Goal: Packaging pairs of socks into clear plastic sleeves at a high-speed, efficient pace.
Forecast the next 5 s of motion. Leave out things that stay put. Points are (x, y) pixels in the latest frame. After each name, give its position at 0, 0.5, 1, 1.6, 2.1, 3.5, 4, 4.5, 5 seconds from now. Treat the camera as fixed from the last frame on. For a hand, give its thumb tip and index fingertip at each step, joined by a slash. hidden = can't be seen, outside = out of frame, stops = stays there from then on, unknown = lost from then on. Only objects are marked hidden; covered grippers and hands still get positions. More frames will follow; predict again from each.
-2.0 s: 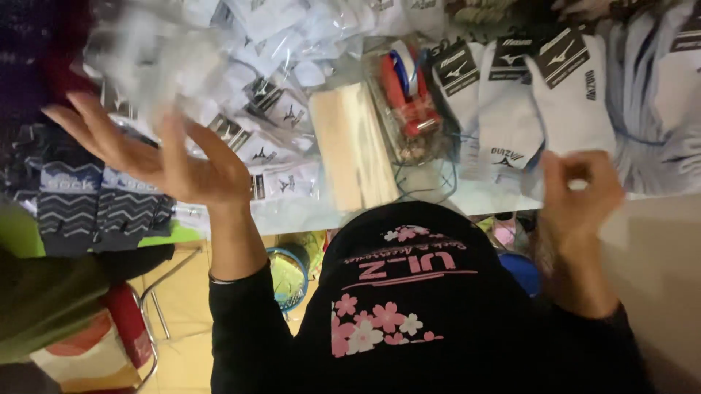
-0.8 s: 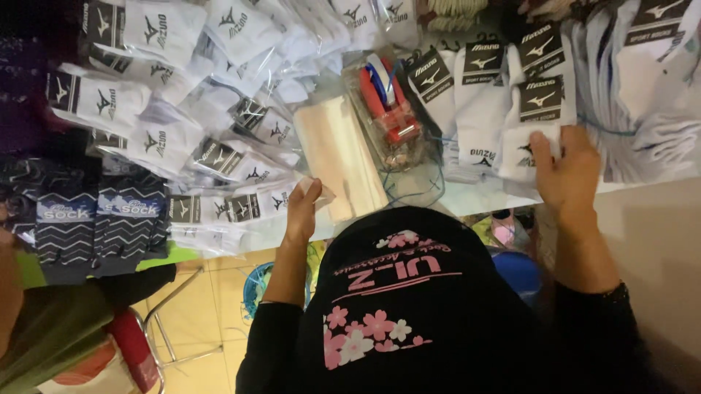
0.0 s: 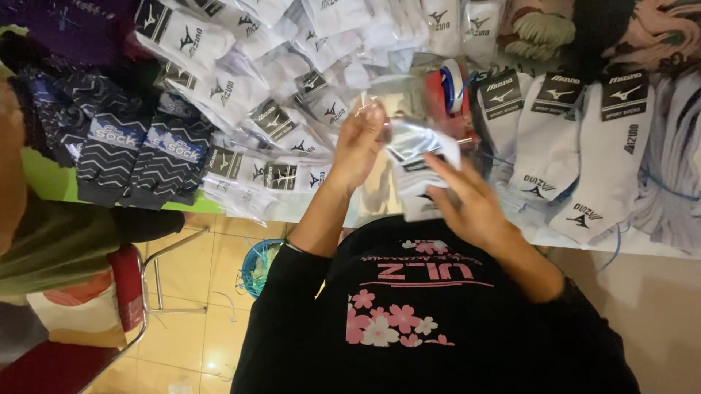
white Mizuno sock pair: (424, 166) (409, 154) (398, 128) (412, 116) (397, 146) (437, 164) (433, 207) (418, 188) (421, 195)
clear plastic sleeve: (389, 109) (394, 118) (396, 123) (412, 122) (398, 157) (431, 172) (433, 193) (418, 186) (421, 193)
left hand: (377, 113)/(377, 113) (364, 127)/(419, 139) (353, 116)/(393, 124) (400, 138)/(420, 132) (387, 120)/(387, 109) (422, 193)/(409, 162) (416, 197)/(416, 140) (386, 163)/(406, 163) (400, 179)/(416, 170)
right hand: (429, 189)/(426, 162) (420, 158)/(435, 158) (407, 176)/(387, 152) (426, 170)/(409, 147) (393, 249)/(391, 245) (516, 108)/(527, 77) (450, 175)/(451, 151) (469, 125)/(472, 123) (444, 181)/(443, 183)

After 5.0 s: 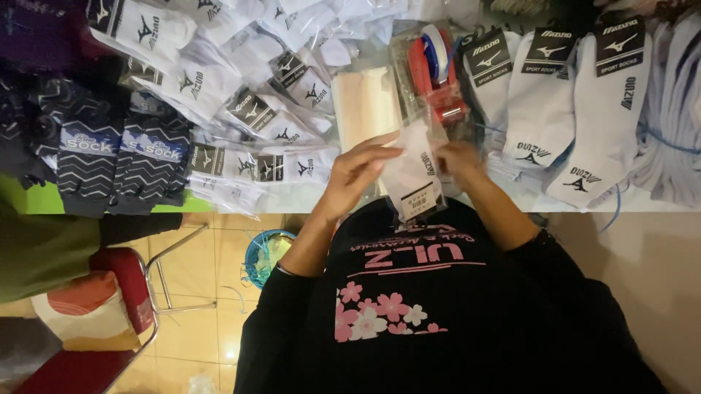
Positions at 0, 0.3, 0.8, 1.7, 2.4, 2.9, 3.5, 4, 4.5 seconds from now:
white Mizuno sock pair: (412, 175) (418, 179) (424, 154) (405, 168) (412, 148) hidden hidden hidden hidden
white Mizuno sock pair: (606, 109) (606, 109) (606, 109) (606, 109) (606, 109) (606, 118) (580, 139) (582, 131) (410, 162)
clear plastic sleeve: (412, 173) (418, 177) (426, 148) (403, 164) (412, 145) hidden hidden hidden hidden
clear plastic sleeve: hidden hidden hidden hidden hidden (372, 137) (367, 134) (380, 119) (376, 96)
left hand: (385, 162)/(401, 151) (407, 167)/(412, 155) (408, 141)/(364, 80) (382, 146)/(342, 94) (354, 123)/(310, 75) (345, 145)/(324, 136) (331, 154)/(331, 141) (357, 137)/(364, 148) (363, 86)/(369, 100)
right hand: (435, 157)/(434, 159) (440, 165)/(448, 140) (498, 172)/(508, 149) (455, 108)/(458, 112) (422, 172)/(449, 168) (587, 212)/(587, 189) (588, 145)/(593, 166) (577, 145)/(607, 134) (422, 177)/(412, 154)

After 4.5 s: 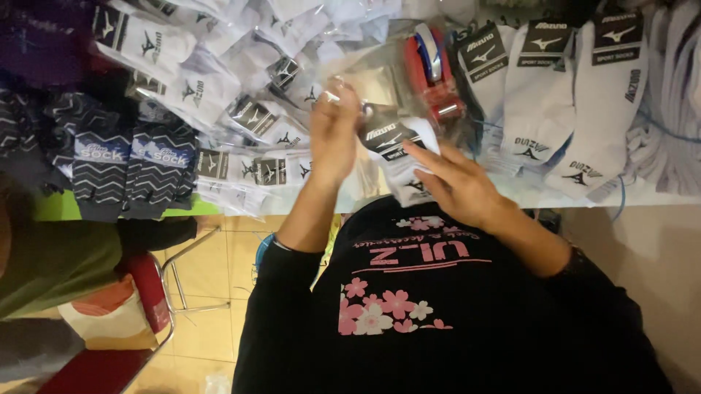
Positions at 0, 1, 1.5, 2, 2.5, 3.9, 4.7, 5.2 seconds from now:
white Mizuno sock pair: (403, 156) (377, 94) (378, 126) (435, 125) (433, 145) (411, 172) hidden hidden
white Mizuno sock pair: (537, 93) (537, 93) (537, 93) (537, 93) (537, 93) (537, 93) (535, 93) (525, 111)
clear plastic sleeve: (367, 93) (376, 94) (379, 133) (432, 133) (417, 146) (412, 170) hidden hidden
left hand: (353, 83)/(361, 97) (404, 131)/(423, 121) (344, 98)/(367, 99) (420, 181)/(415, 142) (341, 130)/(354, 138) (399, 162)/(396, 133) (365, 147)/(338, 135) (352, 158)/(346, 157)
right hand: (417, 172)/(406, 149) (399, 141)/(373, 114) (400, 231)/(387, 226) (458, 63)/(470, 68) (447, 147)/(448, 125) (409, 160)/(434, 147) (544, 149)/(515, 115) (553, 111)/(564, 127)

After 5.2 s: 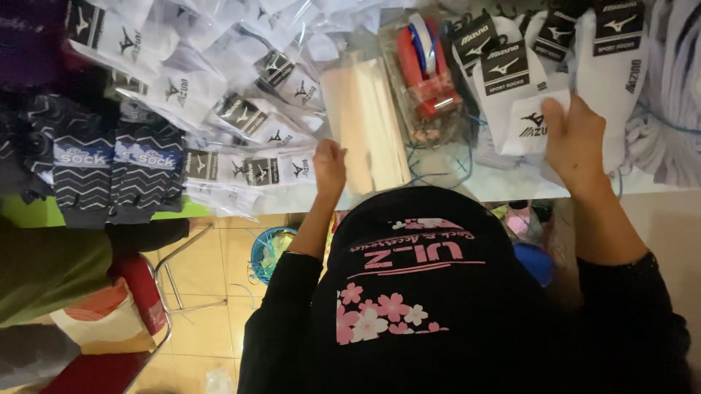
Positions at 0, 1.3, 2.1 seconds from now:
white Mizuno sock pair: (520, 101) (347, 189) (301, 127)
clear plastic sleeve: (361, 123) (316, 93) (341, 93)
left hand: (344, 151)/(337, 151) (297, 84)/(303, 86) (291, 79)/(334, 50)
right hand: (548, 101)/(558, 116) (427, 176)/(406, 160) (374, 166)/(359, 145)

